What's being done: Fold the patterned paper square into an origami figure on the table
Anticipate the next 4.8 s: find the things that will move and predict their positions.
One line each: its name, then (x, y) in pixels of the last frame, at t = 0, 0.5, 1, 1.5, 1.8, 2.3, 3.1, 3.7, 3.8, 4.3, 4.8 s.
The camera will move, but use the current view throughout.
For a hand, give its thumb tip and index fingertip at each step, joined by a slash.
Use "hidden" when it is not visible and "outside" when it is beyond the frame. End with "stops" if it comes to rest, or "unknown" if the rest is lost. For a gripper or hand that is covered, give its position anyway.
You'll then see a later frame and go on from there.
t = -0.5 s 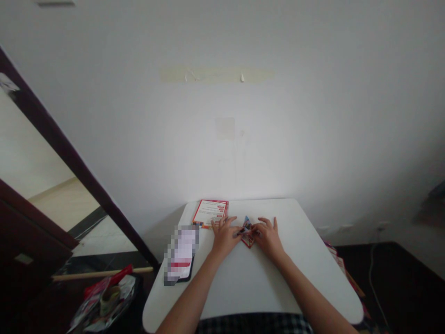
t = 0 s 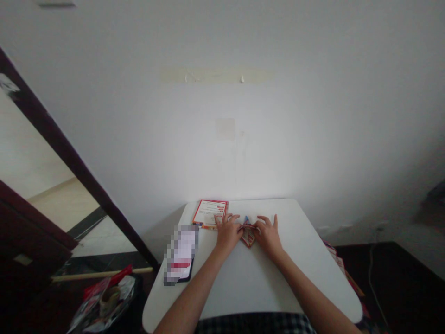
left hand: (243, 231)/(244, 232) (243, 227)/(243, 228) (244, 228)/(242, 227) (242, 230)/(243, 226) (244, 229)/(243, 225) (244, 231)/(243, 226) (243, 231)/(242, 228) (243, 230)/(243, 227) (243, 231)/(243, 228) (250, 240)/(243, 226) (250, 242)/(243, 226)

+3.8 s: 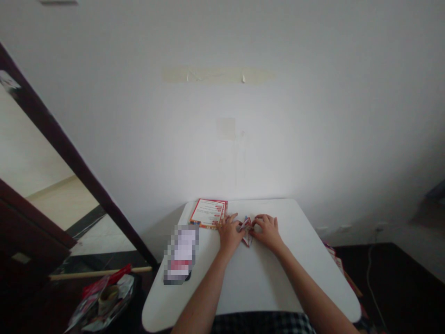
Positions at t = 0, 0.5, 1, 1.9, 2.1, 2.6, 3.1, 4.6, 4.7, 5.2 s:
left hand: (243, 230)/(243, 227) (249, 240)/(242, 225) (249, 241)/(242, 226) (247, 223)/(246, 223) (247, 223)/(246, 222) (245, 223)/(245, 223) (245, 224)/(245, 226) (248, 224)/(249, 223) stops

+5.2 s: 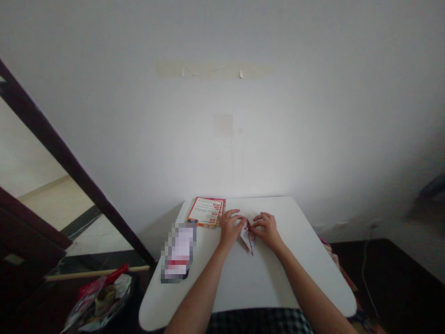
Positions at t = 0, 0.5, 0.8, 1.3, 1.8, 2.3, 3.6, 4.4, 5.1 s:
left hand: (244, 219)/(245, 219) (247, 223)/(247, 223) (246, 223)/(247, 223) (247, 223)/(248, 224) (245, 220)/(246, 219) (242, 218)/(242, 218) (241, 227)/(242, 223) (243, 228)/(242, 226) (241, 229)/(241, 227)

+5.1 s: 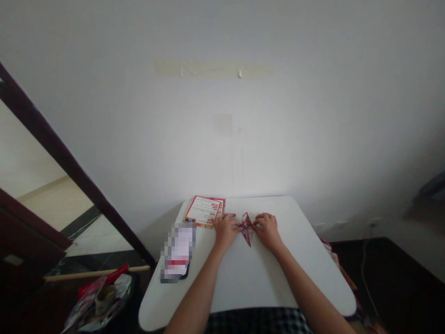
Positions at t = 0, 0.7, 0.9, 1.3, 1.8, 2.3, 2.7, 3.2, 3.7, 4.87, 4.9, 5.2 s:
folded patterned origami paper: (247, 228) (246, 229) (245, 229) (246, 229) (246, 229) (246, 228) (246, 227) (245, 229) (248, 234) (247, 238) stops
right hand: (253, 226)/(253, 225) (253, 226)/(253, 226) (253, 227)/(252, 226) (253, 227)/(252, 225) (251, 227)/(252, 226) (244, 232)/(251, 224) (248, 242)/(251, 224) (250, 234)/(251, 227) (253, 227)/(253, 227) (252, 232)/(251, 231) stops

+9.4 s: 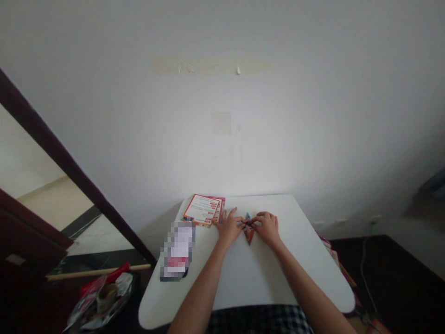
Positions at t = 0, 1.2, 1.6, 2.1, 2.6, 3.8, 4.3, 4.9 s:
right hand: (254, 225)/(251, 222) (253, 227)/(251, 222) (252, 225)/(251, 221) (252, 227)/(250, 221) (251, 227)/(250, 221) (250, 234)/(250, 221) (255, 229)/(251, 223) (254, 228)/(252, 224)

